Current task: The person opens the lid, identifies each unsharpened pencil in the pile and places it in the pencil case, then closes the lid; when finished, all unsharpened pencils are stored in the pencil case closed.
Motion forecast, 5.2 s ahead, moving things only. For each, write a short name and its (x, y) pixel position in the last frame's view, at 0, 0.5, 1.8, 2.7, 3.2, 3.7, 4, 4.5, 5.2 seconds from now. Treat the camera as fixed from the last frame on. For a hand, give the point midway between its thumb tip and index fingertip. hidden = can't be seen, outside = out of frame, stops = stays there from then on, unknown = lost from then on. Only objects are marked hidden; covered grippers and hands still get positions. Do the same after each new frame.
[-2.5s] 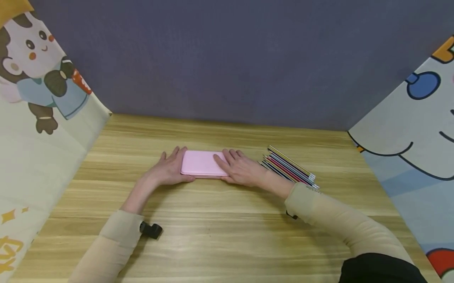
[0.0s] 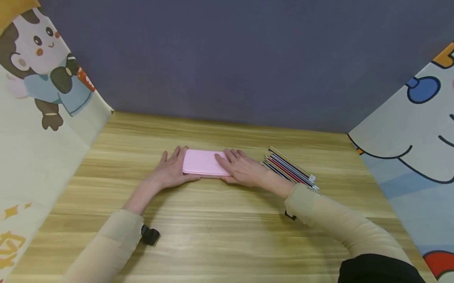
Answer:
pink pencil case: (214, 164) (214, 164) (213, 164) (213, 163) (213, 163) (214, 158) (214, 154) stops
right hand: (219, 167) (218, 167) (219, 166) (219, 160) (220, 154) (225, 141) (230, 132) (237, 128) (271, 130)

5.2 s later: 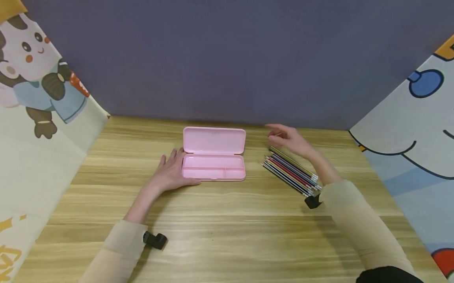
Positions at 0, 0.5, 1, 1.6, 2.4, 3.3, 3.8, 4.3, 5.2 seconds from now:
yellow and black striped pencil: (294, 162) (294, 162) (294, 162) (294, 162) (293, 161) (294, 161) (294, 159) (295, 155) (262, 141)
right hand: (270, 130) (291, 147) (295, 156) (295, 158) (294, 160) (295, 159) (295, 158) (296, 152) (266, 141)

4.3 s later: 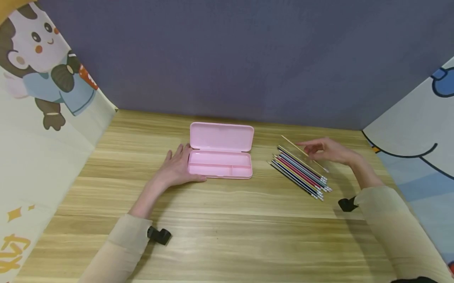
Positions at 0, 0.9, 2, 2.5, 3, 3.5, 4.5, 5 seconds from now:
yellow and black striped pencil: (305, 154) (271, 138) (231, 137) (223, 149) (221, 155) (221, 160) stops
right hand: (306, 151) (275, 139) (235, 139) (226, 149) (223, 156) (221, 161) (225, 160) (253, 152)

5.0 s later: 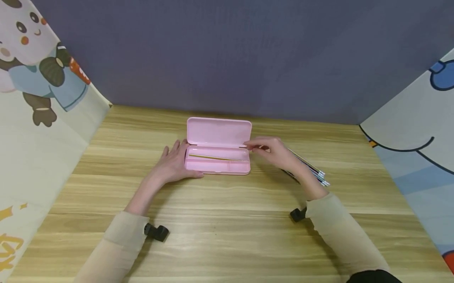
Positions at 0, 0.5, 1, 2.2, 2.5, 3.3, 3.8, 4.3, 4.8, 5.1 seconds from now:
yellow pencil: (299, 159) (299, 159) (299, 159) (299, 159) (299, 159) (301, 159) (302, 158) (304, 152) (303, 144) (294, 135)
right hand: (251, 147) (292, 145) (301, 147) (306, 156) (306, 156) (305, 156) (305, 156) (309, 151) (307, 146) (297, 139)

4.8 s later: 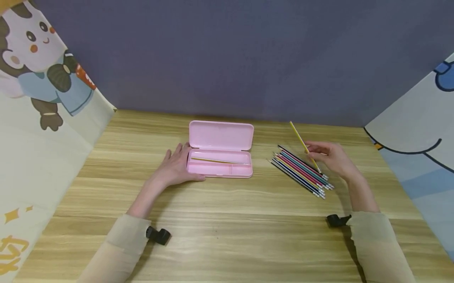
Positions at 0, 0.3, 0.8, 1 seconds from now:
yellow pencil: (306, 147) (295, 138) (255, 133) (243, 135)
right hand: (310, 149) (299, 142) (259, 138) (246, 140)

